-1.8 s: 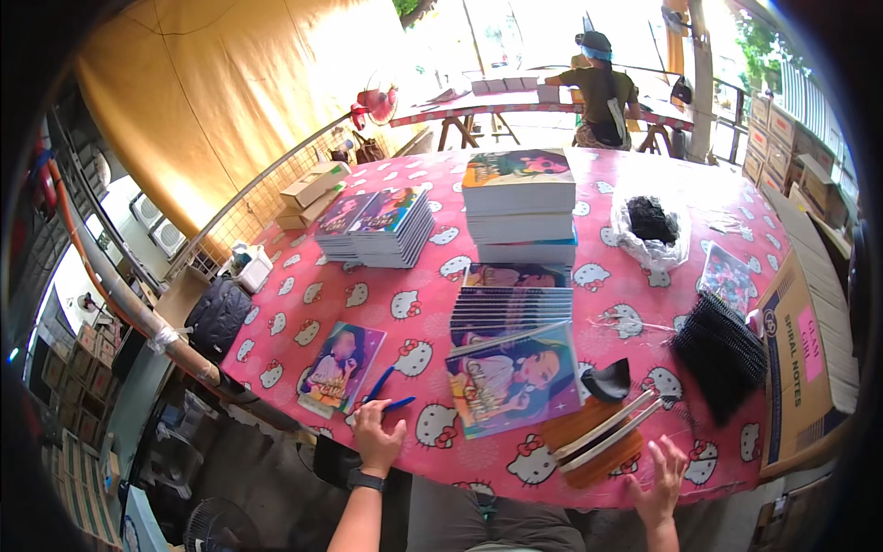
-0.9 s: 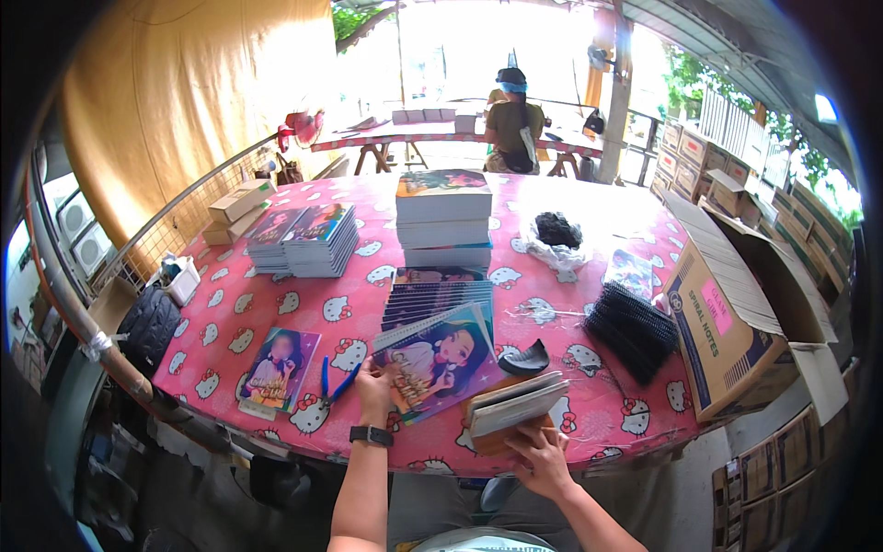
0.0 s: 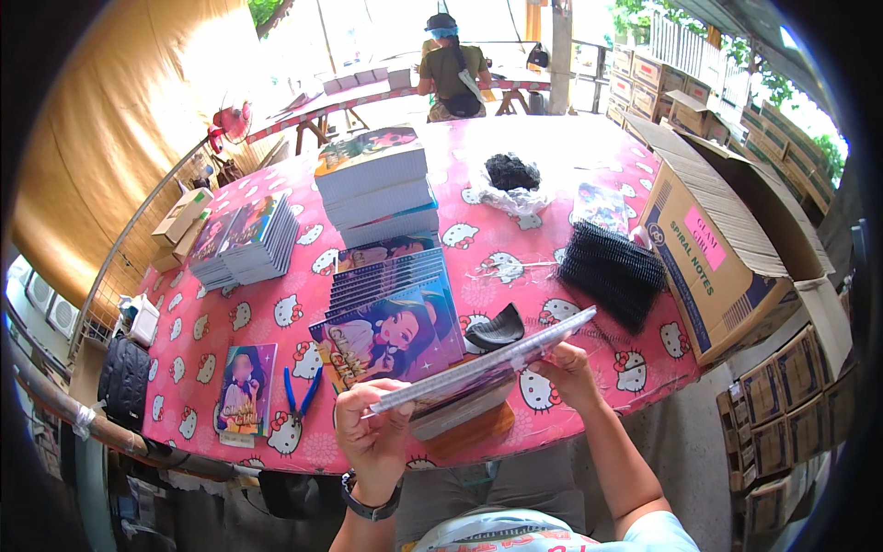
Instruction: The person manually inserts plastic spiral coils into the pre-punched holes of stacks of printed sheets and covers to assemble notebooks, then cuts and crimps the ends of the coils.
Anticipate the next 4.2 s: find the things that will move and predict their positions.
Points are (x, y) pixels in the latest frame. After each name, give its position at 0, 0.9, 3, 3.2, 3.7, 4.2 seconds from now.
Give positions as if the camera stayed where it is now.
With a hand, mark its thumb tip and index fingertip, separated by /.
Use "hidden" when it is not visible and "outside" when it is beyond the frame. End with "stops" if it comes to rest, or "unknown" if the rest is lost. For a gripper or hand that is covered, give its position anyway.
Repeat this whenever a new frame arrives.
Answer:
purple and blue illustrated notebook: (480, 366) (406, 420) (398, 405) (402, 405) (399, 404) (406, 408)
black spiral coil: hidden hidden (496, 365) (496, 362) (498, 363) (532, 417)
left hand: (410, 403)/(378, 397) (362, 414)/(346, 390) (474, 419)/(475, 408) (476, 420)/(478, 409) (478, 417)/(478, 404) (491, 421)/(487, 413)
right hand: (528, 369)/(527, 359) (453, 445)/(457, 409) (512, 417)/(497, 405) (513, 411)/(498, 399) (514, 416)/(491, 399) (553, 358)/(550, 346)

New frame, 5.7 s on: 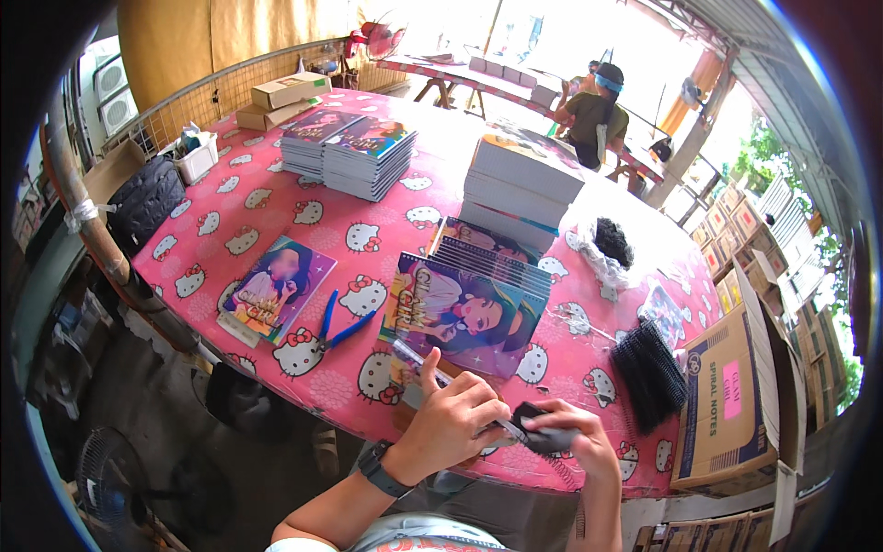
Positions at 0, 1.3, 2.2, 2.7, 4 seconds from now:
purple and blue illustrated notebook: (453, 391) (470, 395) (470, 395) (468, 402) (469, 404)
curved black rubber pad: (541, 428) (536, 409) (520, 398) (512, 392) (528, 386)
black spiral coil: (561, 472) (556, 449) (552, 445) (532, 433) (515, 418)
left hand: (506, 432)/(505, 418) (516, 430)/(509, 414) (499, 422)/(499, 374) (475, 411)/(467, 377) (449, 390)/(417, 332)
right hand: (581, 445)/(533, 427) (530, 427)/(541, 408) (545, 401)/(533, 386) (527, 403)/(517, 384) (572, 393)/(517, 387)

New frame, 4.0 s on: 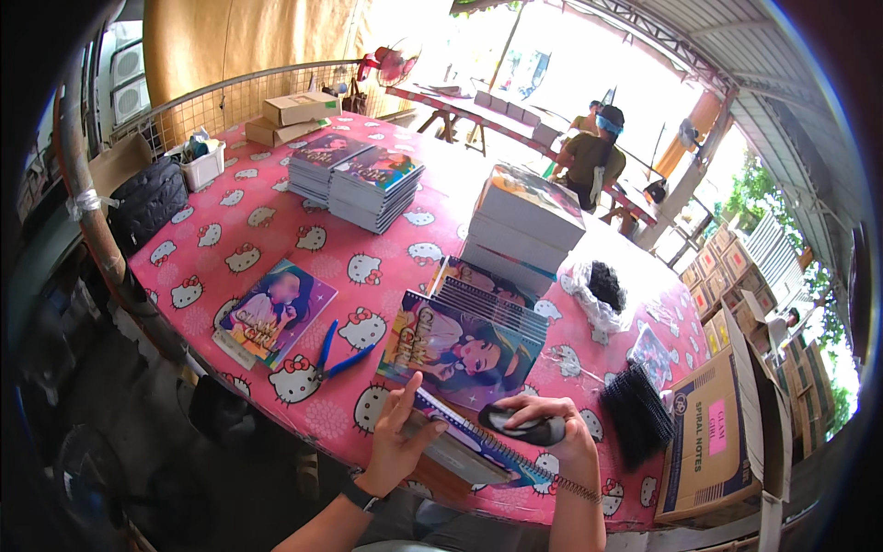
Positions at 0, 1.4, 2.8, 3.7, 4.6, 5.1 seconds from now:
purple and blue illustrated notebook: (466, 439) (539, 463) (280, 312) (292, 311) stops
purple and blue illustrated notebook: (453, 355) (453, 355) (453, 355) (507, 300) (497, 438) (466, 429)
curved black rubber pad: (523, 424) (567, 436) (566, 429) stops
black spiral coil: (510, 453) (544, 458) hidden hidden hidden hidden
left hand: (445, 424)/(416, 367) (486, 423)/(496, 404) (317, 297)/(307, 272) (427, 348)/(394, 335) (424, 396)/(412, 372) (396, 370)/(396, 355)
right hand: (567, 431)/(514, 424) (570, 442)/(586, 414) (549, 465)/(553, 454) (495, 469)/(529, 419) (511, 480)/(519, 468) (601, 423)/(607, 418)

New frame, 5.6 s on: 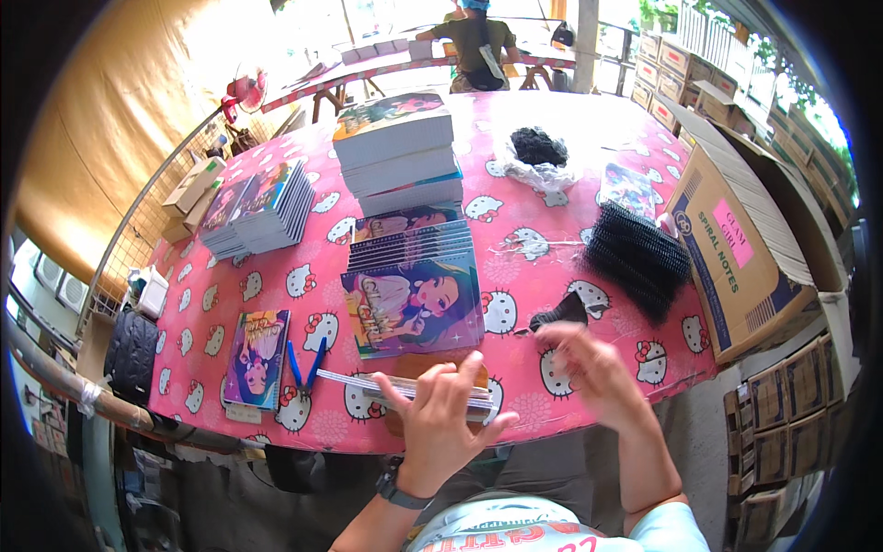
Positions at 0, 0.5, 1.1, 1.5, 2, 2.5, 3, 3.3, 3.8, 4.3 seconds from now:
purple and blue illustrated notebook: (404, 392) (403, 386) (399, 387) (402, 386) (404, 393) (401, 387) (405, 389) (395, 393) (386, 387) (388, 385)
curved black rubber pad: (559, 313) (559, 313) (559, 313) (559, 313) (559, 313) (559, 313) (559, 313) (559, 313) (551, 317) (517, 373)
black spiral coil: hidden (507, 386) (501, 403) (515, 392) (498, 408) (512, 405) (526, 419) (546, 411) (551, 403) (543, 410)
left hand: (505, 408)/(475, 364) (481, 402)/(485, 392) (478, 403)/(482, 397) (482, 398)/(481, 393) (476, 421)/(481, 419) (483, 410)/(487, 398) (484, 405)/(478, 397) (486, 409)/(475, 401) (480, 401)/(483, 390) (482, 395)/(474, 383)
right hand: (551, 365)/(544, 331) (515, 394)/(506, 381) (515, 402)/(503, 399) (516, 400)/(504, 383) (512, 412)/(495, 409) (514, 416)/(490, 385) unknown

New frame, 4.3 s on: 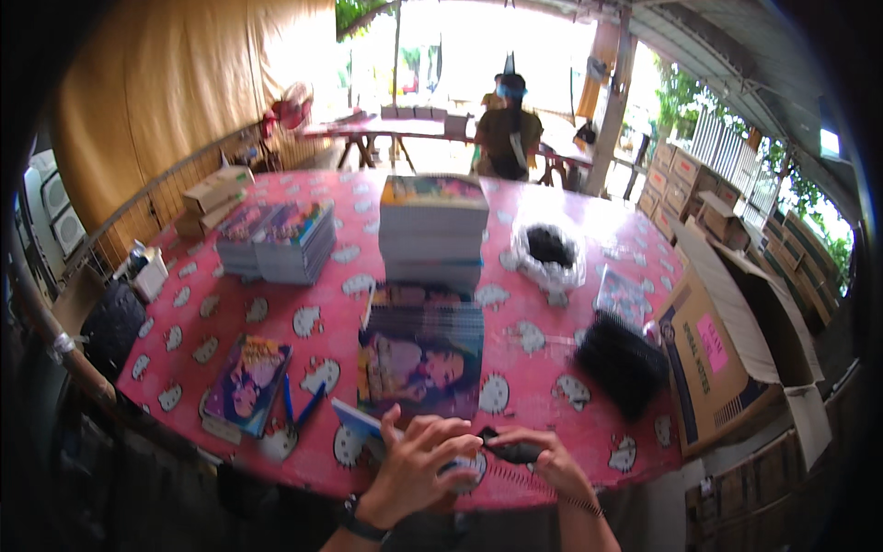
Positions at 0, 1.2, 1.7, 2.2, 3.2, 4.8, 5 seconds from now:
purple and blue illustrated notebook: (393, 440) (413, 455) (446, 456) (449, 453) (454, 447) (369, 400) (224, 347)
curved black rubber pad: (513, 447) (481, 426) (506, 440) (469, 437) (428, 406) (550, 400) (550, 400)
black spiral coil: (531, 482) (514, 487) (509, 477) (481, 466) (467, 439) (364, 361) hidden
left hand: (480, 463)/(473, 451) (415, 445)/(334, 399) (424, 446)/(365, 403) (420, 444)/(372, 402) (422, 441)/(373, 403) (259, 382)/(269, 374) (173, 385)/(180, 383)
right hand: (536, 456)/(498, 440) (489, 442)/(470, 426) (509, 442)/(486, 436) (499, 446)/(464, 437) (425, 416)/(426, 399) (580, 417)/(618, 378) (550, 445)/(572, 405)

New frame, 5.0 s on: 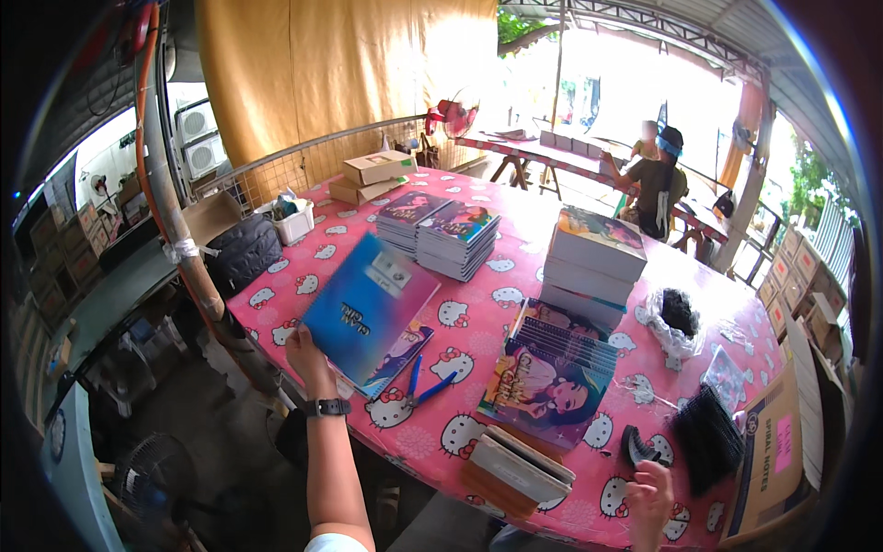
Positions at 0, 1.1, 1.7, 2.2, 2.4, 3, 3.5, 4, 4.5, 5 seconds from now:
purple and blue illustrated notebook: (370, 312) (373, 349) stops
purple and blue illustrated notebook: (541, 393) (552, 399) (668, 447) (559, 453) (543, 452) (537, 441) (553, 470) (540, 459) (529, 453) (534, 453)
left hand: (302, 327)/(307, 328) (472, 392)/(459, 365) (563, 407)/(575, 381) (510, 431)/(499, 406) (499, 437)/(486, 415) (497, 418)/(480, 370) (505, 448)/(486, 418) (494, 446)/(485, 416) (487, 411)/(492, 408) (496, 413)/(491, 395)
right hand: (631, 485)/(662, 454) (591, 414)/(598, 413) (644, 428)/(612, 422) (579, 488)/(583, 475) (568, 489)/(575, 478) (575, 500)/(587, 476) (573, 497)/(578, 481) (561, 496)/(570, 474) (674, 439)/(674, 435) (683, 442)/(688, 439)

